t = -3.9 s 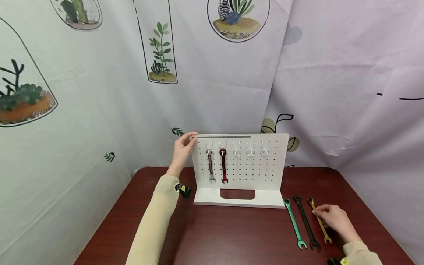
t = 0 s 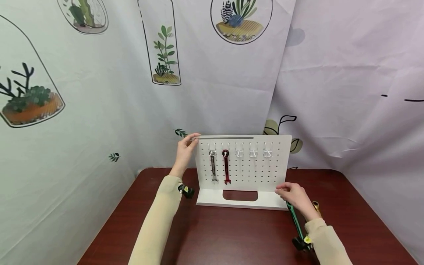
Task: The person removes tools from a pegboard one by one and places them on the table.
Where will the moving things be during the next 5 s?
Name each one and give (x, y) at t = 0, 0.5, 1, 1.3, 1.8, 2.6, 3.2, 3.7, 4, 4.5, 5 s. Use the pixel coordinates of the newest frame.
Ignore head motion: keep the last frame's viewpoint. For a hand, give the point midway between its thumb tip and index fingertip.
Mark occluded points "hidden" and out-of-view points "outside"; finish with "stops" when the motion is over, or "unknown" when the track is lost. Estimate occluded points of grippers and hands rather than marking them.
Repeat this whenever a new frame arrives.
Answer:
right hand: (275, 193) (262, 189) (250, 182) (245, 179) (239, 176) (234, 172) (226, 171) (221, 170) stops

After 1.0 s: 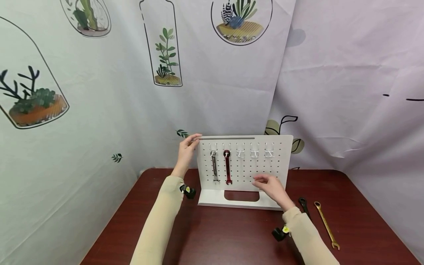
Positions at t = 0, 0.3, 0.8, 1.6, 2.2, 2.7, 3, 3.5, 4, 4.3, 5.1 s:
right hand: (251, 182) (246, 179) (240, 176) (235, 172) (228, 171) (223, 171) stops

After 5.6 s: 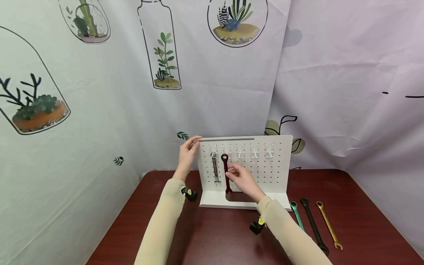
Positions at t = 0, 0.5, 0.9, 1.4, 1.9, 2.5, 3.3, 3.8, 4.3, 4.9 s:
red combination wrench: (227, 174) (224, 175) (225, 173) (236, 169) (260, 162) (288, 161) (320, 167) (336, 177) (341, 192) (340, 203)
right hand: (222, 173) (220, 173) (221, 172) (233, 167) (258, 159) (286, 157) (320, 163) (335, 172) (341, 187) (341, 196)

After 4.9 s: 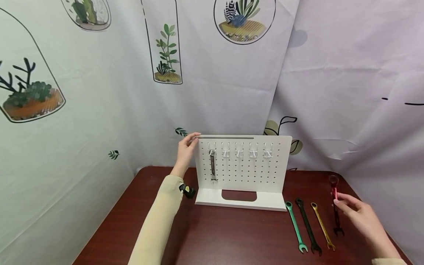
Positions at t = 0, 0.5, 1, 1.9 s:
red combination wrench: (336, 205) (335, 213) (334, 219) (333, 225)
right hand: (337, 199) (335, 207) (334, 211) (328, 218)

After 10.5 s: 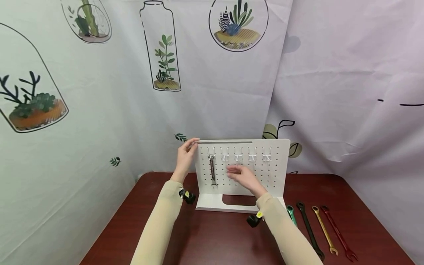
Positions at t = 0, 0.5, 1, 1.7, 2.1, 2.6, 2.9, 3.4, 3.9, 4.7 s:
silver combination wrench: (213, 171) (213, 171) (211, 172) (211, 175) (212, 176) (211, 176) (211, 177) (210, 178) (208, 180) (229, 179)
right hand: (224, 173) (217, 173) (209, 174) (205, 174) (205, 173) (205, 174) (205, 174) (204, 176) (202, 179) (222, 177)

